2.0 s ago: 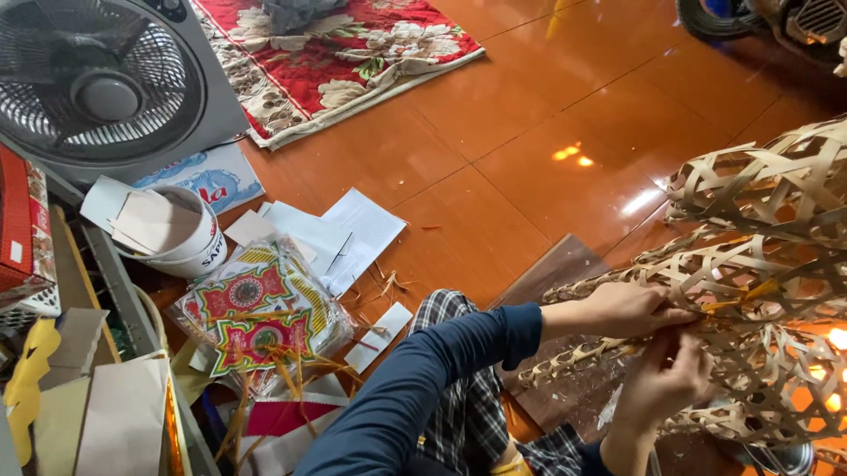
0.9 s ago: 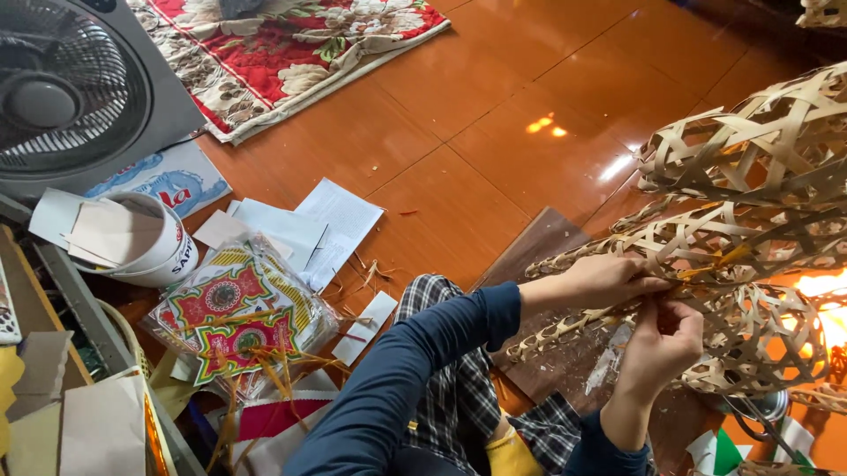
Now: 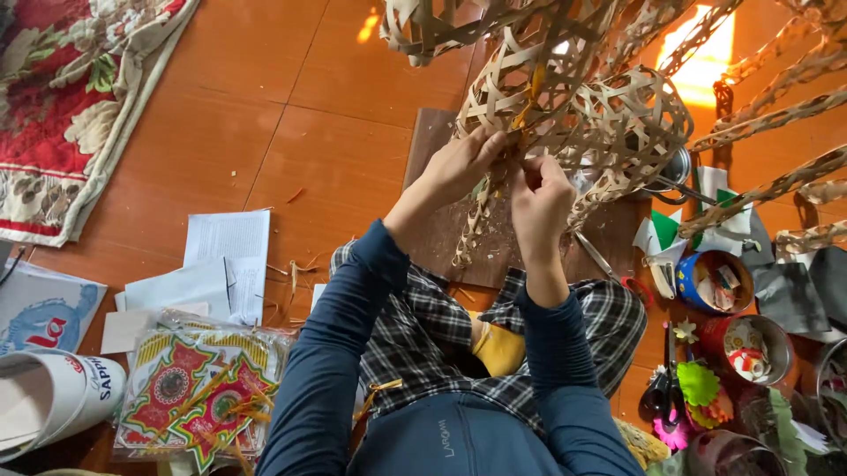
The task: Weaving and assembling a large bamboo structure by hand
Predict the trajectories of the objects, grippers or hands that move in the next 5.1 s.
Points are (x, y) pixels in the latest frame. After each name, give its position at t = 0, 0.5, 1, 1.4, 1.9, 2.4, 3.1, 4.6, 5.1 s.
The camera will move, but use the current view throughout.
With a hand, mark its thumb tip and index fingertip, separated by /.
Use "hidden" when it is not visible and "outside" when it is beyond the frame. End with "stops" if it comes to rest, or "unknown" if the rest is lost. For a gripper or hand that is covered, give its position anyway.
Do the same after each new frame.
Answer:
woven bamboo animal frame: (569, 106) (570, 100) (580, 99) (567, 87) (570, 93) (568, 96) (548, 87) (542, 89) (538, 97)
thin orange tying strip: (519, 130) (518, 128) (516, 178) (515, 212) (515, 221) (532, 230) (530, 242) (514, 182) (488, 197)
left hand: (506, 136)/(496, 150) (500, 127)/(499, 151) (504, 134)/(506, 139) (501, 133)/(507, 152) (494, 135)/(495, 147) (487, 148)/(482, 134) (482, 172)/(473, 166) (510, 191)/(513, 186) (505, 200)/(509, 189)
right hand: (515, 162)/(516, 169) (515, 151)/(517, 156) (523, 160)/(528, 153) (523, 145)/(532, 151) (520, 154)/(515, 162) (527, 170)/(527, 175) (529, 161)/(531, 167) (511, 189)/(512, 196) (514, 195)/(507, 180)

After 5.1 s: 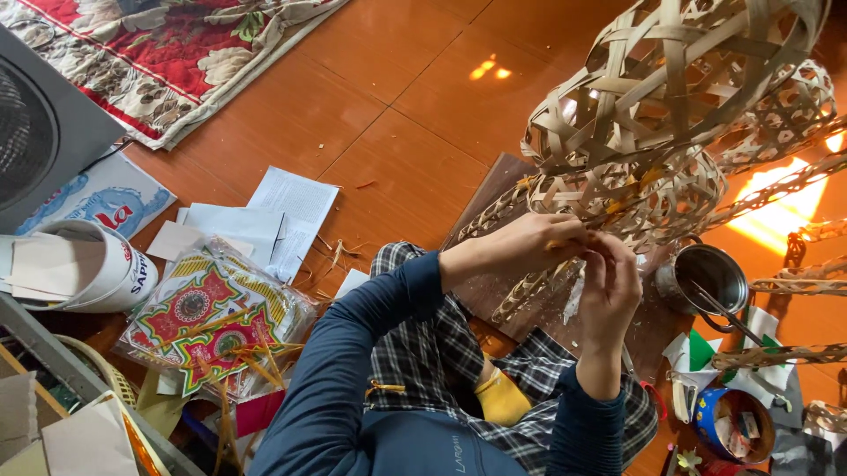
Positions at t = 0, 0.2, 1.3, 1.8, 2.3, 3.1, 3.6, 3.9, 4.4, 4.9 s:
woven bamboo animal frame: (648, 172) (647, 172) (640, 169) (659, 188) (663, 168) (661, 171) (655, 178) (658, 181) (659, 177) (651, 170)
thin orange tying strip: (566, 243) (566, 243) (581, 231) (584, 231) (587, 231) hidden hidden (586, 232) hidden hidden
left hand: (581, 252)/(588, 243) (583, 253)/(587, 242) (576, 238)/(571, 238) (569, 240)/(567, 226) (577, 247)/(579, 245) (561, 238)/(575, 230) (564, 240)/(569, 228) (574, 245)/(588, 226) (582, 240)/(582, 240) (573, 234)/(580, 228)
right hand: (593, 250)/(592, 234) (584, 239)/(585, 232) (577, 244)/(577, 233) (613, 244)/(611, 251) (601, 236)/(599, 240) (588, 244)/(596, 237) (599, 247)/(594, 225) (581, 246)/(587, 242) (587, 256)/(582, 234) (571, 244)/(585, 235)

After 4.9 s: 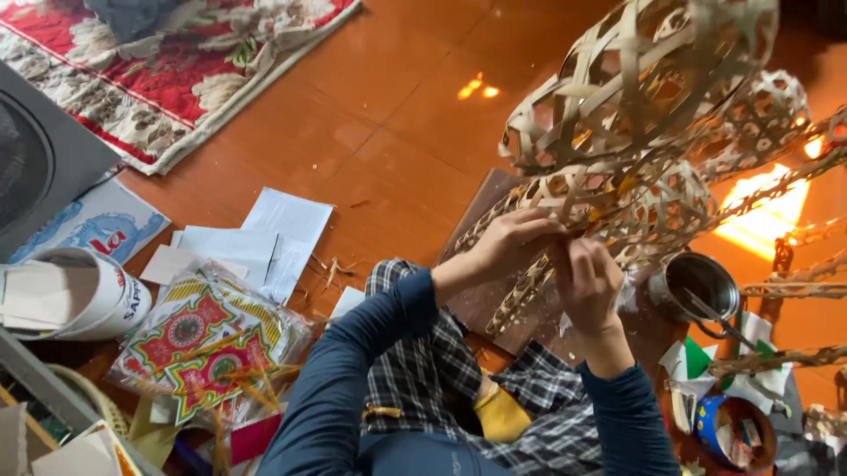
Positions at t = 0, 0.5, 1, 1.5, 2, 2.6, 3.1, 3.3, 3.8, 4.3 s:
woven bamboo animal frame: (629, 172) (617, 178) (618, 178) (617, 172) (624, 190) (549, 208) (594, 224) (613, 218) (649, 190) (649, 190)
thin orange tying strip: hidden hidden (546, 230) (582, 211) hidden hidden hidden hidden hidden (553, 179)
left hand: (558, 235)/(564, 229) (551, 233)/(559, 216) (538, 240)/(538, 233) (541, 239)/(538, 240) (507, 284)/(510, 249) (490, 315)/(483, 273) (451, 293)/(457, 285) (471, 276)/(480, 254) (475, 289)/(471, 250) (453, 293)/(460, 283)
right hand: (556, 245)/(569, 236) (546, 241)/(552, 235) (553, 242)/(549, 232) (583, 213)/(585, 221) (528, 340)/(527, 334) (570, 303)/(581, 292) (568, 290)/(587, 282) (580, 298)/(606, 290) (623, 401)/(630, 392) (629, 398)/(631, 399)

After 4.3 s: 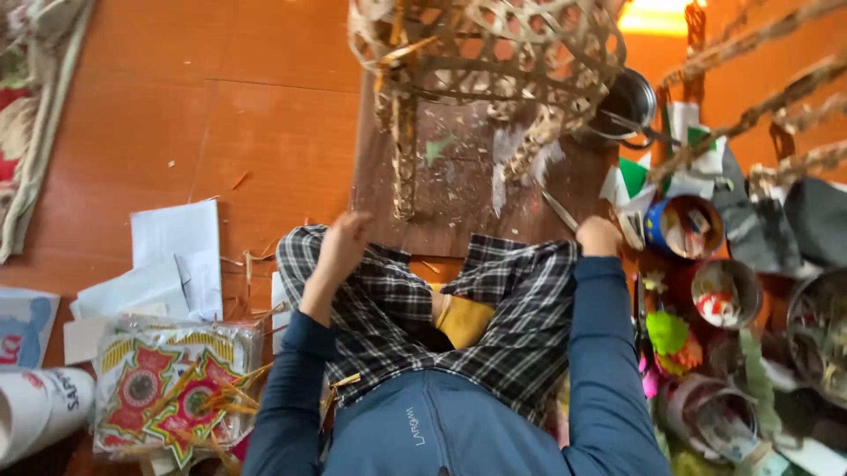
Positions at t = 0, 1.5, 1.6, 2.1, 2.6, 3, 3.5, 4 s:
woven bamboo animal frame: (483, 53) (483, 53) (483, 53) (483, 53) (467, 24) (416, 58) (461, 57) (451, 53)
red-handled scissors: (569, 219) (413, 136) (479, 202) (613, 330) (592, 332) stops
thin orange tying strip: (404, 53) (388, 114) (340, 151) hidden hidden hidden hidden hidden
left hand: (369, 230)/(371, 217) (353, 126)/(350, 125) (321, 156)/(317, 153) (302, 250)/(268, 234) (374, 218)/(369, 216) (375, 207)/(363, 197) (417, 173)/(398, 138) (404, 177)/(396, 144)
right hand: (585, 228)/(589, 226) (430, 172)/(428, 162) (465, 225)/(468, 200) (614, 297)/(620, 294) (399, 131)/(423, 104) (450, 167)/(450, 141) (481, 163)/(495, 141) (486, 168)/(492, 150)

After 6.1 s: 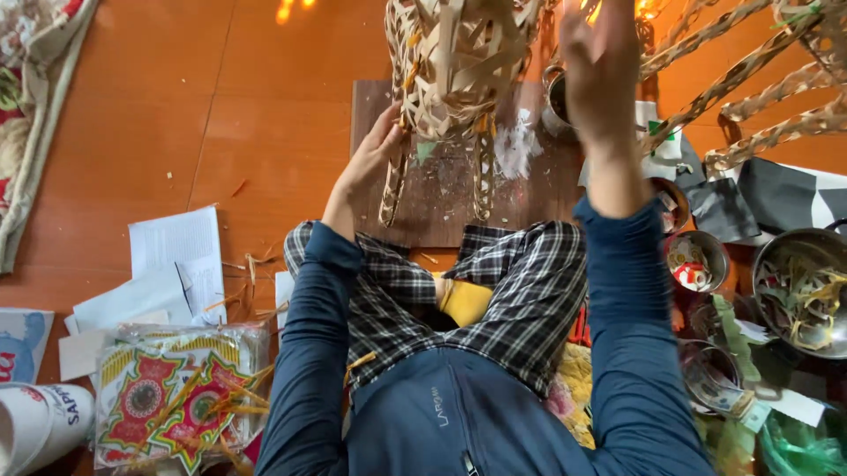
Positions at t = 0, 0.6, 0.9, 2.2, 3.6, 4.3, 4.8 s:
woven bamboo animal frame: (457, 66) (464, 86) (457, 98) (447, 118) outside stops
left hand: (403, 124)/(404, 98) (411, 124)/(418, 116) (407, 119)/(416, 115) (403, 180)/(395, 137) (379, 228)/(381, 228) (380, 235)/(381, 233) (380, 235)/(381, 233)

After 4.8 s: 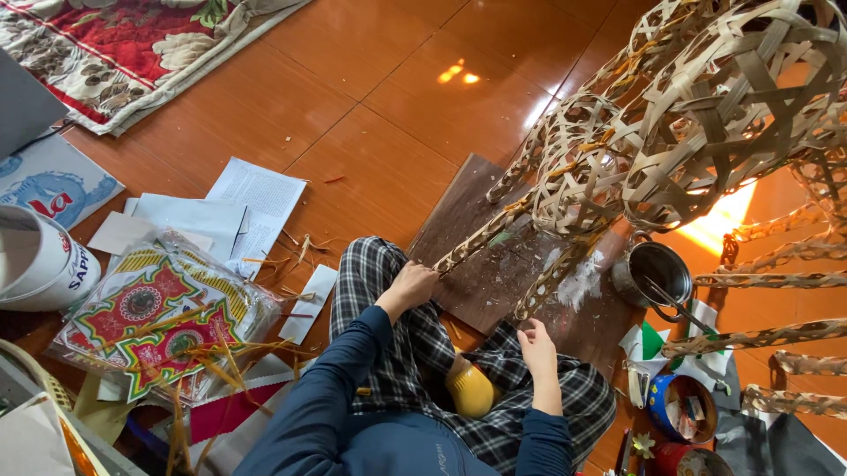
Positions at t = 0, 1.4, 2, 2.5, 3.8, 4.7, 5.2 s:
woven bamboo animal frame: (622, 152) (647, 181) (635, 186) (633, 181) (568, 220) (552, 208) (552, 205)
left hand: (433, 284)/(434, 283) (460, 274)/(456, 239) (452, 278)/(452, 261) (447, 278)/(447, 266) (472, 263)/(482, 247) (469, 273)/(476, 251) (473, 256)/(475, 254)
right hand: (517, 331)/(530, 319) (540, 292)/(555, 277) (484, 248)/(507, 245) (492, 277)/(513, 255) (564, 295)/(582, 294) (551, 295)/(580, 300) (563, 294)/(593, 291)

